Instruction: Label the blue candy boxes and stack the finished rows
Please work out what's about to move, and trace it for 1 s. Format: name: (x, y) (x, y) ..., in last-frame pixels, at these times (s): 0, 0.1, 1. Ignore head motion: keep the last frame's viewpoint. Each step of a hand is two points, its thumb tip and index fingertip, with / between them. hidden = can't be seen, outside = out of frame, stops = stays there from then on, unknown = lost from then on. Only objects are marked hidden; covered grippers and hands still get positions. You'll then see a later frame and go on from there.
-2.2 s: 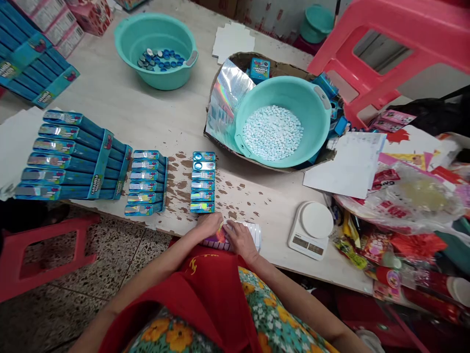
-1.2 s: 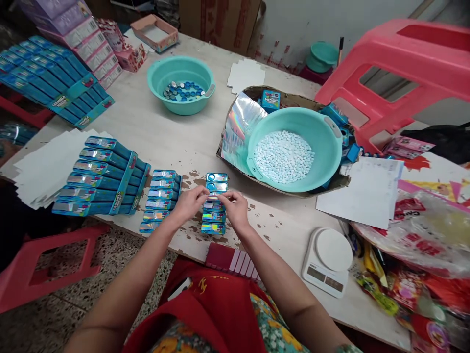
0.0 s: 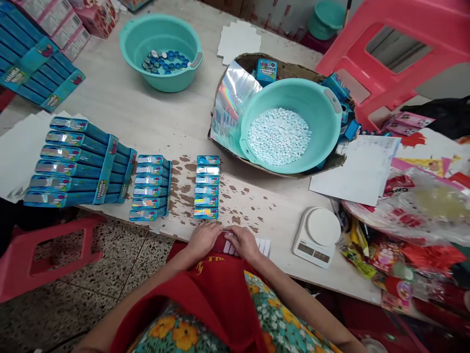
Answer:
right hand: (227, 236)/(224, 232) (227, 235)/(223, 229) (236, 234)/(239, 237)

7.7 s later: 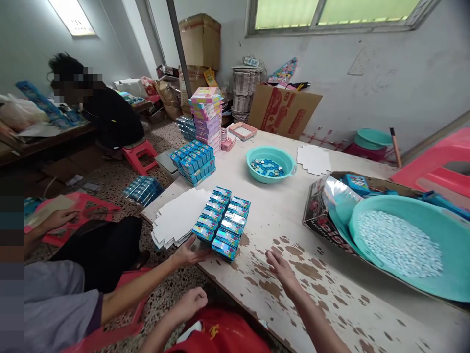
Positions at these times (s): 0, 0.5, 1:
left hand: (208, 292)/(206, 296) (236, 313)/(236, 312) (251, 315)/(250, 315)
right hand: (271, 253)/(267, 252) (301, 289)/(295, 284) (316, 310)/(308, 305)

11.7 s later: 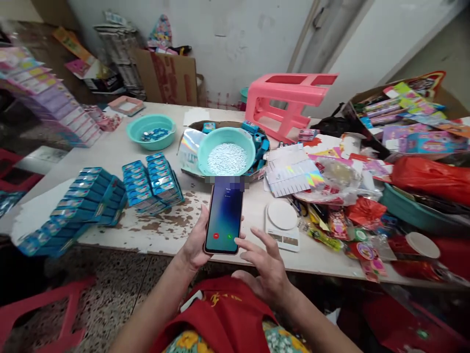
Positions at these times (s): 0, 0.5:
smartphone: (225, 216) (189, 245)
left hand: (206, 206)/(238, 213) (167, 237)/(205, 235)
right hand: (237, 272)/(240, 257) (228, 246)/(238, 222)

